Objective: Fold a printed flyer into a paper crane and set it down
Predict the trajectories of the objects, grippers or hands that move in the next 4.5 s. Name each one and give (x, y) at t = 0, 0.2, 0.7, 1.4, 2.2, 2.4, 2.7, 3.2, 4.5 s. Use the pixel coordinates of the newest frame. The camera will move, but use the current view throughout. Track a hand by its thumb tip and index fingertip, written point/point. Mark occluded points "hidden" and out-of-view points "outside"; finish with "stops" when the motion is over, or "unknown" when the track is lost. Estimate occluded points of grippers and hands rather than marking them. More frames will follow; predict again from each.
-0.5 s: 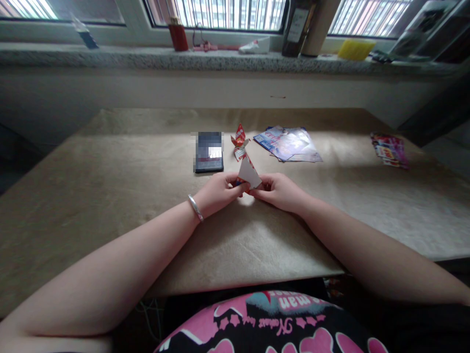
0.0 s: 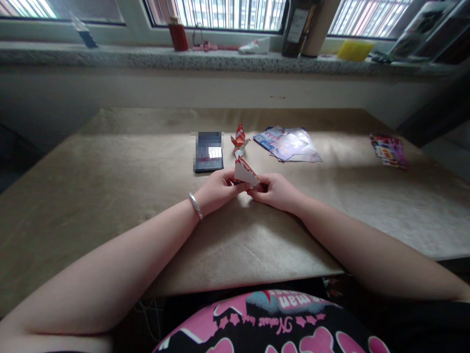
partly folded red and white flyer: (246, 175) (246, 179) (244, 184) (245, 186) (249, 176) (249, 175) (249, 175) stops
left hand: (254, 186)/(252, 184) (252, 179)/(248, 178) (244, 167)/(240, 182) (244, 169)/(241, 166) (249, 185)/(247, 173) (247, 184)/(246, 181) (246, 187)/(253, 184) (242, 181)/(250, 178) (245, 178)/(249, 174)
right hand: (248, 195)/(250, 196) (249, 198)/(250, 198) (249, 189)/(250, 200) (251, 189)/(254, 199) (256, 180)/(261, 190) (253, 187)/(254, 187) (254, 187)/(255, 189) (255, 184)/(255, 185) (252, 187)/(248, 180)

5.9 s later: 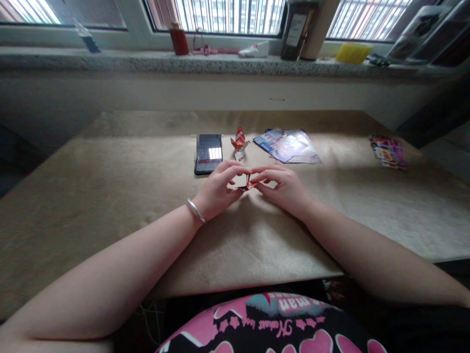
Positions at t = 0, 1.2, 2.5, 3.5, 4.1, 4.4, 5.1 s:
left hand: (246, 189)/(251, 176) (247, 181)/(248, 180) (251, 194)/(246, 185) (252, 200)/(245, 186) (243, 189)/(243, 179) (242, 187)/(242, 178) (238, 187)/(244, 180)
right hand: (254, 184)/(249, 185) (254, 185)/(260, 184) (253, 193)/(258, 189) (253, 194)/(260, 188) (256, 187)/(255, 182) (256, 184)/(253, 180) (256, 186)/(253, 185)

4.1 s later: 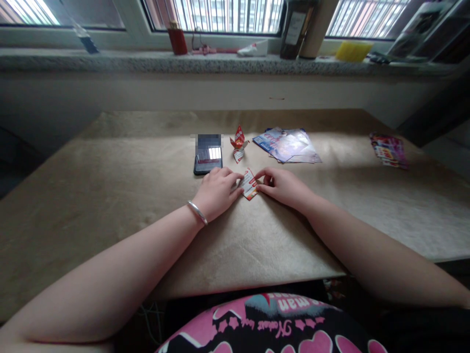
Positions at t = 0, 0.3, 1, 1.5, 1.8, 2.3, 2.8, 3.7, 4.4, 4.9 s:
left hand: (243, 189)/(243, 179) (242, 187)/(241, 178) (238, 187)/(244, 180) (240, 188)/(247, 189) (240, 189)/(249, 191) (241, 192)/(245, 193) (234, 191)/(237, 194) (239, 194)/(247, 196) (243, 194)/(244, 184) (240, 193)/(243, 186)
right hand: (256, 187)/(255, 182) (255, 184)/(253, 179) (255, 186)/(252, 185) (257, 188)/(248, 190) (257, 189)/(249, 192) (258, 190)/(251, 193) (262, 190)/(258, 193) (263, 183)/(254, 185) (254, 195)/(248, 186) (254, 192)/(248, 184)

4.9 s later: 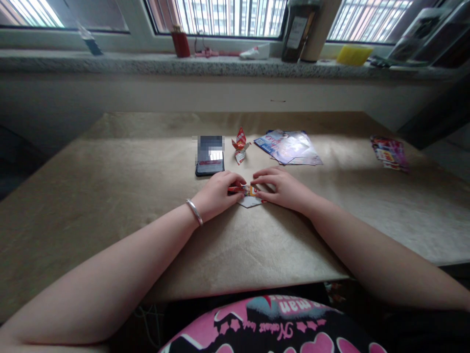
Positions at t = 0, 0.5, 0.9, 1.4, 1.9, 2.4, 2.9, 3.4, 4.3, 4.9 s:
partly folded red and white flyer: (250, 194) (250, 192) (249, 183) (256, 197) (255, 193) (253, 189) (249, 190) stops
left hand: (242, 195)/(245, 188) (244, 191)/(250, 186) (239, 186)/(251, 181) (244, 203)/(254, 204) (247, 198)/(254, 202) (239, 192)/(245, 194) (246, 191)/(237, 191) (245, 189)/(240, 183) (240, 187)/(241, 187) (241, 190)/(247, 191)
right hand: (256, 193)/(250, 185) (256, 191)/(252, 192) (263, 184)/(259, 185) (265, 199)/(257, 201) (259, 195)/(251, 192) (261, 185)/(259, 182) (255, 187)/(258, 186) (253, 189)/(254, 178) (255, 189)/(253, 188) (257, 190)/(250, 192)

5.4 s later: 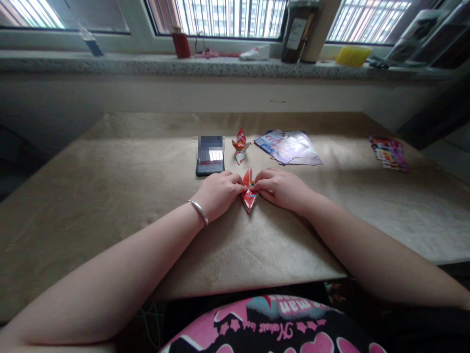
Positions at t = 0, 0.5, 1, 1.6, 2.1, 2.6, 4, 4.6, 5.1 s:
left hand: (243, 191)/(247, 192) (241, 192)/(246, 193) (237, 194)/(243, 194) (247, 198)/(254, 198) (246, 198)/(256, 197) (247, 196)/(247, 197) (249, 195)/(242, 195) stops
right hand: (258, 191)/(251, 193) (262, 190)/(258, 195) (268, 191)/(263, 196) (258, 194)/(253, 184) (259, 196)/(255, 197) (264, 192)/(259, 196) (252, 197)/(254, 197) (252, 196)/(254, 197) (254, 194)/(256, 194)

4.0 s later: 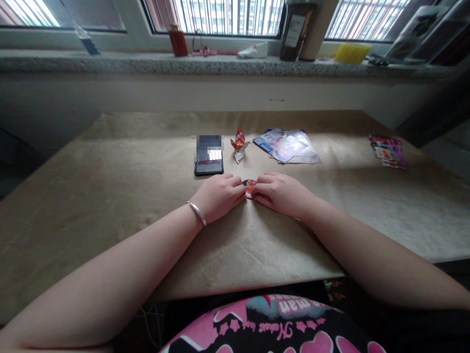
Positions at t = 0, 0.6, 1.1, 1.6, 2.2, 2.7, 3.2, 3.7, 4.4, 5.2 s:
left hand: (247, 195)/(240, 195) (247, 195)/(239, 194) (246, 195)/(240, 196) (243, 194)/(240, 194) (242, 196)/(246, 196) (243, 197)/(246, 196) (242, 194)/(247, 195) (244, 194)/(244, 196) (242, 198)/(245, 199) (238, 198)/(235, 203)
right hand: (251, 197)/(253, 197) (251, 197)/(253, 197) (253, 194)/(255, 194) (254, 190)/(258, 192) (254, 190)/(258, 192) (257, 192)/(257, 193) (258, 191)/(259, 193) (257, 191)/(254, 194) (258, 193)/(252, 194) (265, 193)/(260, 197)

